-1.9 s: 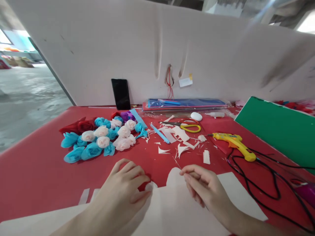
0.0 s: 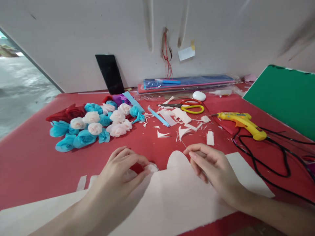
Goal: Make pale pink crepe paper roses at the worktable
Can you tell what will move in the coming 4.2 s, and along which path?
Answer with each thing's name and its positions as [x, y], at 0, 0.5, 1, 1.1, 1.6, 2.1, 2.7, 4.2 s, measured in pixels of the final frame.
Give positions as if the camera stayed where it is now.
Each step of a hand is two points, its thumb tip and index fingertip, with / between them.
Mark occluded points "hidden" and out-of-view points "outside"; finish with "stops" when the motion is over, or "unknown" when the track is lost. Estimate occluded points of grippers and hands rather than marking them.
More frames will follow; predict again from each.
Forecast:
thin metal needle: [192, 156] [192, 157] [192, 157] [192, 157] [187, 165] [168, 184] [153, 206] [153, 206]
small pale pink crepe petal: hidden hidden [147, 162] [146, 162] [150, 170] [143, 161] [143, 161] hidden
stack of small pale pink crepe petals: [152, 168] [150, 167] [149, 169] [149, 169] [149, 169] [149, 169] [149, 169] [149, 179]
large pale pink paper sheet: [157, 203] [157, 203] [157, 203] [157, 203] [157, 203] [157, 203] [157, 203] [145, 200]
left hand: [145, 165]/[147, 171] [143, 160]/[143, 169] [141, 158]/[141, 165] [142, 159]/[142, 166] [145, 165]/[145, 171] [140, 156]/[142, 159] [141, 155]/[144, 160] [143, 173]/[148, 175]
right hand: [188, 152]/[184, 157] [189, 152]/[184, 157] [188, 152]/[184, 157] [188, 152]/[184, 157] [185, 166]/[179, 169] [179, 180]/[172, 187] [168, 178]/[163, 186] [166, 188]/[159, 195]

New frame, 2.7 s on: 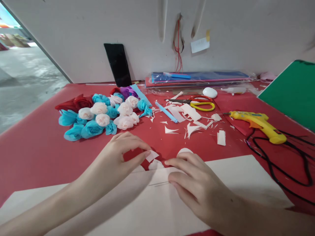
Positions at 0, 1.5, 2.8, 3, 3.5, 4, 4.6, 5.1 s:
small pale pink crepe petal: [152, 156] hidden hidden hidden hidden [158, 162] [159, 164] [171, 170]
stack of small pale pink crepe petals: [156, 165] [156, 175] hidden hidden hidden hidden hidden hidden
large pale pink paper sheet: [160, 205] [155, 200] [155, 205] stops
left hand: [150, 150]/[153, 155] [151, 168]/[156, 171] [153, 164]/[155, 171] [154, 162]/[153, 169] [157, 164]/[154, 173] [151, 157]/[152, 163] [156, 154]/[153, 157] [165, 178]/[178, 179]
right hand: [177, 176]/[171, 184] [176, 186]/[167, 193] [174, 194]/[166, 200] [172, 194]/[166, 199] [172, 195]/[166, 198] [171, 194]/[166, 199] [174, 171]/[171, 164] [180, 168]/[179, 175]

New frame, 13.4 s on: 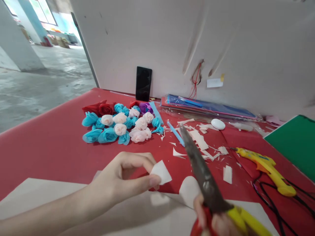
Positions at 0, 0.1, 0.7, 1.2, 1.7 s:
scissors with yellow and red handles: hidden [229, 174] [198, 142] [201, 148] [201, 148]
small pale pink crepe petal: [161, 172] [161, 172] [159, 166] [160, 186] [161, 204]
left hand: [162, 178]/[159, 195] [162, 177]/[159, 193] [160, 170]/[157, 185] [150, 169]/[163, 183] [147, 173]/[161, 196]

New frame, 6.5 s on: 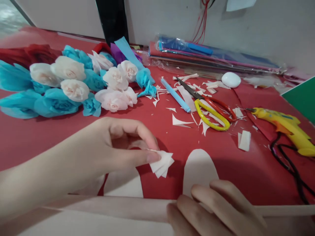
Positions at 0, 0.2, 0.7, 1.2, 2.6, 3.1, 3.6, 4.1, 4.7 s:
stack of small pale pink crepe petals: [161, 163] [161, 160] [165, 164] [166, 162] [173, 167] [174, 169] [171, 170] [159, 161] [161, 167]
left hand: [156, 155]/[149, 159] [156, 152]/[148, 155] [160, 151]/[148, 161] [163, 150]/[151, 158] [178, 162]/[165, 168] [178, 163]/[167, 168] [176, 172]/[167, 160] [160, 159]/[159, 153] [155, 166]/[162, 168]
right hand: [202, 209]/[177, 209] [192, 196]/[172, 191] [173, 183]/[176, 191] [179, 174]/[175, 186] [180, 175]/[185, 191] [177, 178]/[188, 201] [177, 173]/[195, 203] [172, 211]/[178, 176] [169, 208]/[172, 175]

